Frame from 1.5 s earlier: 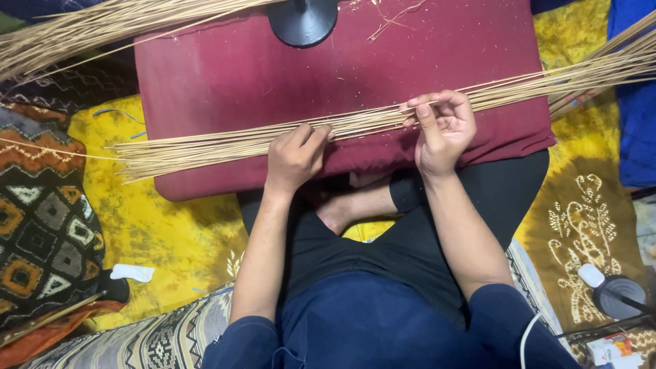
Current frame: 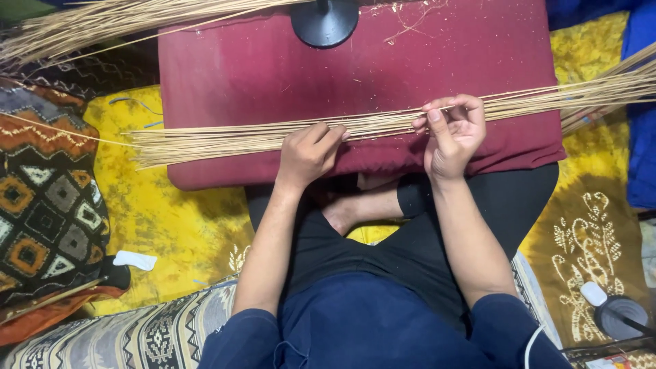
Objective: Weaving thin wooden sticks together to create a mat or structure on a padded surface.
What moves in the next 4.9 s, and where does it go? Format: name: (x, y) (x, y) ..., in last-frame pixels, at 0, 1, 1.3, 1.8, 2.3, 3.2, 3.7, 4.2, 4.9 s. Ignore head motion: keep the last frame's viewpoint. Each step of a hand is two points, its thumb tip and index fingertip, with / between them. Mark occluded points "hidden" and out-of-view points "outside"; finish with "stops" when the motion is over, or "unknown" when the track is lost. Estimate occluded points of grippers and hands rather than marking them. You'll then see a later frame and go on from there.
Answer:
small bundle of thin wooden sticks: (392, 123) (391, 125) (391, 127) (373, 126) (370, 124) (367, 131) (369, 135) (366, 135) (366, 130)
single thin wooden stick: (318, 123) (425, 107) (434, 104) hidden hidden hidden hidden hidden hidden
left hand: (343, 132)/(343, 132) (308, 123)/(322, 116) (316, 127)/(333, 119) (299, 130)/(298, 115) (289, 136)/(293, 126) (290, 139)/(293, 131) (284, 145)/(285, 139) (264, 152)/(265, 151) (268, 153)/(266, 150)
right hand: (433, 108)/(453, 103) (584, 96)/(573, 100) (441, 101)/(443, 101) (551, 89)/(551, 99) (565, 111)/(550, 136) (389, 136)/(383, 129) (380, 142)/(384, 136) (399, 139)/(424, 138) (405, 131)/(419, 134)

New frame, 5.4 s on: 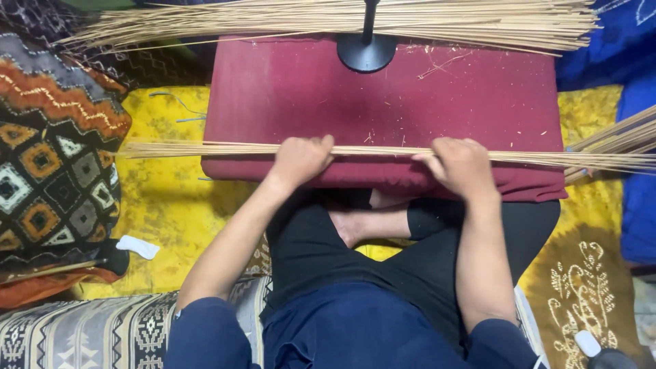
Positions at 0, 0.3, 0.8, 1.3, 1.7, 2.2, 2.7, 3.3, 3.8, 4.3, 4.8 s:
small bundle of thin wooden sticks: (384, 151) (371, 149) (357, 142) (356, 137) (356, 145) (366, 150) (389, 162) (405, 156) (415, 165) (406, 163) (395, 147)
left hand: (330, 152)/(323, 149) (334, 157)/(318, 149) (358, 149)/(335, 145) (349, 145)/(326, 143) (348, 153)/(324, 151) (356, 157)/(340, 151) (362, 170)/(347, 160) (343, 159)/(323, 150) (337, 169)/(315, 158) (305, 169)/(280, 160) (279, 154)/(271, 146)
right hand: (420, 156)/(439, 156) (424, 149)/(441, 155) (428, 145)/(440, 143) (459, 144)/(481, 152) (439, 152)/(461, 158) (422, 159)/(444, 161) (399, 169)/(419, 169) (413, 165)/(436, 165) (394, 171)/(418, 170) (388, 167)/(405, 165) (429, 150)/(419, 146)

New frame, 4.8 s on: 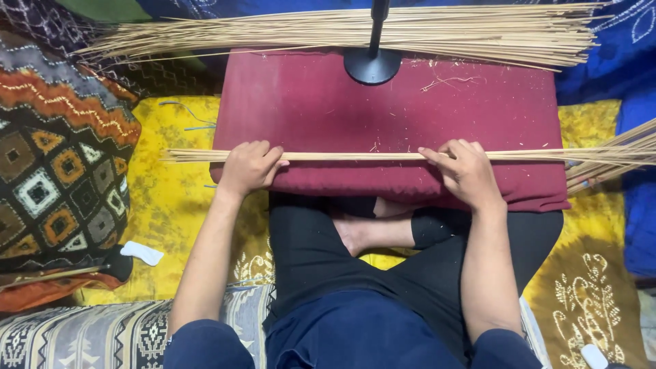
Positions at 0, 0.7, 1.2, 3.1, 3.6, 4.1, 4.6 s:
small bundle of thin wooden sticks: (400, 156) (401, 156) (401, 156) (444, 128) (446, 126) (431, 134) (422, 153)
single thin wooden stick: hidden hidden hidden hidden hidden (528, 21) outside
left hand: (286, 161)/(278, 153) (287, 160)/(292, 142) (300, 177)/(298, 137) (350, 133)/(343, 108) (349, 130)/(342, 108) (347, 132)/(339, 110) (345, 136)/(336, 116)
right hand: (433, 159)/(423, 155) (420, 162)/(415, 154) (406, 166)/(405, 136) (503, 61)/(516, 56) (535, 58)/(516, 46) (547, 32)/(543, 30) (574, 46)/(567, 38)

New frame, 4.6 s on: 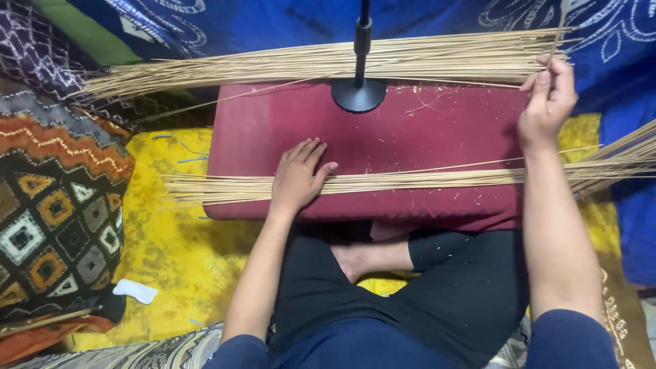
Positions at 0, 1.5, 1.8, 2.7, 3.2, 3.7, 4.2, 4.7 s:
small bundle of thin wooden sticks: (410, 180) (396, 183) stops
single thin wooden stick: (561, 26) (524, 160) (501, 207) (458, 263) (442, 252) (481, 246) (456, 262) (454, 259)
left hand: (334, 165)/(325, 145) (358, 171)/(360, 174) (343, 161)/(347, 166) (325, 154)/(328, 156) (329, 154)/(329, 149) (333, 156)/(333, 153) (341, 161)/(335, 150) (340, 160)/(333, 150)
right hand: (546, 70)/(539, 62) (397, 170)/(407, 169) (385, 179)/(391, 183) (369, 197)/(371, 201) (368, 203)/(349, 212) (368, 206)/(371, 183) (379, 190)/(368, 190) (377, 189)/(371, 190)

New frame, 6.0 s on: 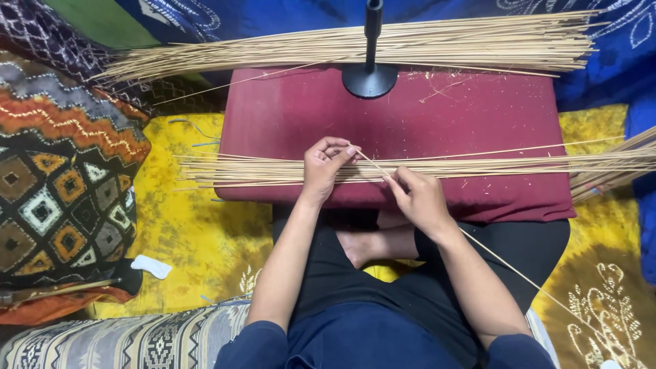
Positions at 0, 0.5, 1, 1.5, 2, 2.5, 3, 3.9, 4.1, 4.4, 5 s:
single thin wooden stick: (482, 246) (482, 245) (481, 246) (482, 246) (492, 218) (477, 189) (473, 209) stops
right hand: (387, 181)/(391, 182) (392, 186)/(392, 190) (388, 181)/(390, 184) (384, 179)/(385, 181) (398, 175)/(395, 172) (408, 167)/(404, 168) (400, 172)/(397, 176) (394, 176)/(395, 175) (394, 175)/(395, 174) (394, 173)/(392, 172) (399, 176)/(392, 174)

